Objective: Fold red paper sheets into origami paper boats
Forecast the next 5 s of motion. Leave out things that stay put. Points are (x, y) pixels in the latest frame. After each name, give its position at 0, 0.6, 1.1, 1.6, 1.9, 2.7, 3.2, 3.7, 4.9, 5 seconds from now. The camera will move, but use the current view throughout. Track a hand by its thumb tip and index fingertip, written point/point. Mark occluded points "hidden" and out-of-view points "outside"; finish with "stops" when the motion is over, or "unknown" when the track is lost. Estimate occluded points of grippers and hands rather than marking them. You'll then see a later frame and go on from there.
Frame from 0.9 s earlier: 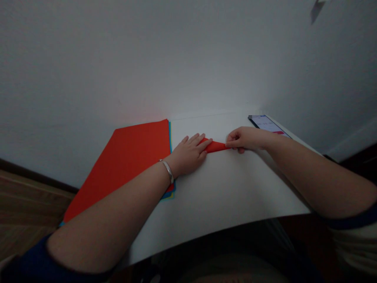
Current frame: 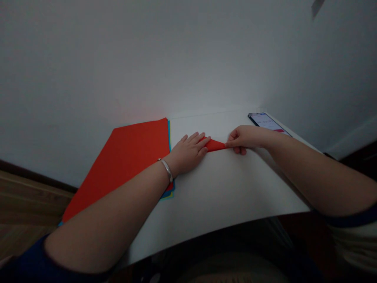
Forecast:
red folded origami paper: (212, 145) (211, 145) (209, 143) (208, 142) (209, 143) (207, 145) (206, 139) (207, 137) (211, 135) (212, 133)
left hand: (206, 148)/(209, 139) (206, 147)/(207, 137) (206, 146)/(207, 136) (206, 146)/(207, 135) (203, 146)/(205, 135) (186, 150)/(193, 146) (199, 147)/(195, 141) (200, 144)/(200, 143) (202, 142)/(199, 144) (201, 141)/(198, 144)
right hand: (225, 147)/(233, 151) (227, 146)/(237, 151) (217, 148)/(212, 151) (216, 148)/(210, 152) (223, 147)/(221, 152) (238, 145)/(235, 150) (219, 144)/(220, 141) (217, 142)/(219, 142) stops

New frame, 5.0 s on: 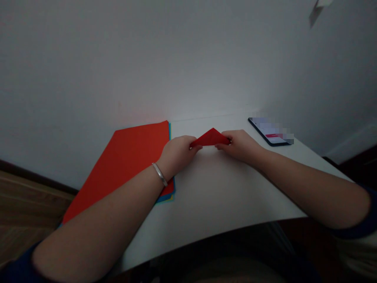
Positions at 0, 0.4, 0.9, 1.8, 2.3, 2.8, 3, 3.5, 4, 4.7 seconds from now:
red folded origami paper: (211, 138) (215, 134) (213, 130) (204, 137) (210, 136) (210, 145) (208, 149) (208, 149) (211, 151) (212, 149)
left hand: (200, 146)/(198, 150) (191, 144)/(199, 147) (188, 140)/(193, 140) (190, 140)/(193, 125) (207, 145)/(205, 136) unknown
right hand: (218, 146)/(217, 147) (221, 142)/(220, 144) (225, 138)/(223, 142) (217, 140)/(215, 133) (214, 133)/(211, 129) (210, 141)/(203, 136) (208, 144)/(202, 143) (207, 146)/(202, 141) (207, 142)/(202, 137) (210, 141)/(203, 142)

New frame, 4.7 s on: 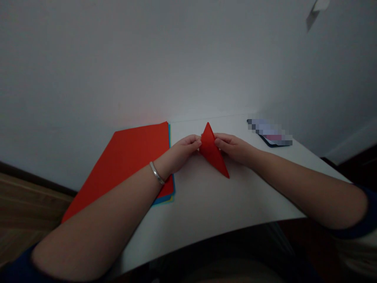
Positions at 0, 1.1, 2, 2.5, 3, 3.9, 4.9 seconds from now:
red folded origami paper: (211, 150) (210, 149) (211, 144) (211, 146) (211, 150) (210, 151) (205, 140)
right hand: (210, 142)/(202, 143) (216, 152)/(200, 135) (216, 148)/(204, 126) (215, 141)/(203, 132) (220, 142)/(205, 143) (217, 145)/(208, 142) (221, 142)/(209, 140)

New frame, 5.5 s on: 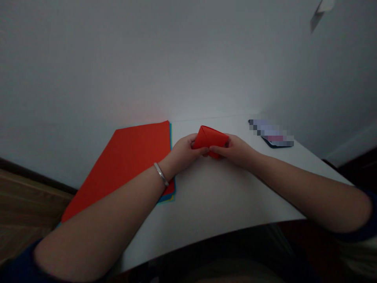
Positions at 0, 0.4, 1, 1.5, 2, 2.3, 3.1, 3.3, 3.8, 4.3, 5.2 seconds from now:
red folded origami paper: (210, 140) (208, 144) (209, 148) (214, 156) (214, 156) (213, 154) (210, 142) (210, 140) (209, 136) (207, 136) (206, 139)
left hand: (209, 150)/(208, 145) (203, 134)/(203, 144) (203, 140)/(199, 145) (208, 143)/(203, 152) (207, 143)/(203, 153) (205, 143)/(201, 153) (209, 148)/(207, 152) (209, 147)/(206, 155) (207, 148)/(204, 160) (205, 145)/(200, 156) (205, 147)/(202, 153)
right hand: (208, 149)/(208, 145) (209, 154)/(209, 152) (207, 151)/(207, 147) (208, 147)/(212, 147) (211, 141)/(217, 147) (213, 139)/(219, 142) (212, 142)/(215, 141) (208, 147)/(210, 148) (209, 148)/(208, 149) (213, 146)/(218, 151) (215, 134)/(219, 140)

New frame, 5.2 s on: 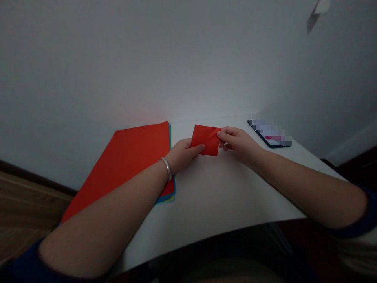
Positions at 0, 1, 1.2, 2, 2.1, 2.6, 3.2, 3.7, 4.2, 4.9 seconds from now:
red folded origami paper: (206, 139) (206, 141) (205, 136) (205, 132) (206, 132) (209, 136) (209, 140) (210, 139) (210, 136) (208, 130)
right hand: (215, 134)/(219, 139) (215, 133)/(221, 141) (216, 132)/(220, 140) (212, 141)/(215, 143) (212, 140)/(217, 143) (215, 134)/(219, 137) (214, 137)/(211, 134) (212, 140)/(212, 142) (213, 142)/(212, 144) (216, 136)/(215, 137)

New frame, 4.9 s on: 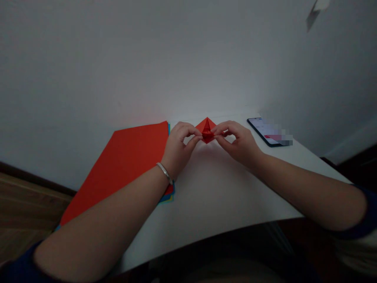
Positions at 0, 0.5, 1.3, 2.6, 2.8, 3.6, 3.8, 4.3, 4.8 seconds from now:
red folded origami paper: (207, 130) (206, 135) (211, 145) (212, 143) (211, 144) (210, 146) (210, 145) (210, 143) (214, 146)
left hand: (200, 135)/(199, 139) (197, 134)/(197, 135) (195, 143)/(201, 141) (195, 142)/(192, 143) (195, 141)/(189, 145) (190, 141)/(185, 148) (190, 141)/(186, 147) (190, 140)/(191, 138) (199, 148)/(203, 143)
right hand: (216, 137)/(214, 138) (218, 135)/(219, 134) (218, 135)/(215, 135) (231, 132)/(235, 141) (231, 131)/(237, 142) (224, 139)/(234, 144) (225, 137)/(233, 141) (228, 133)/(227, 134) (223, 137)/(214, 131)

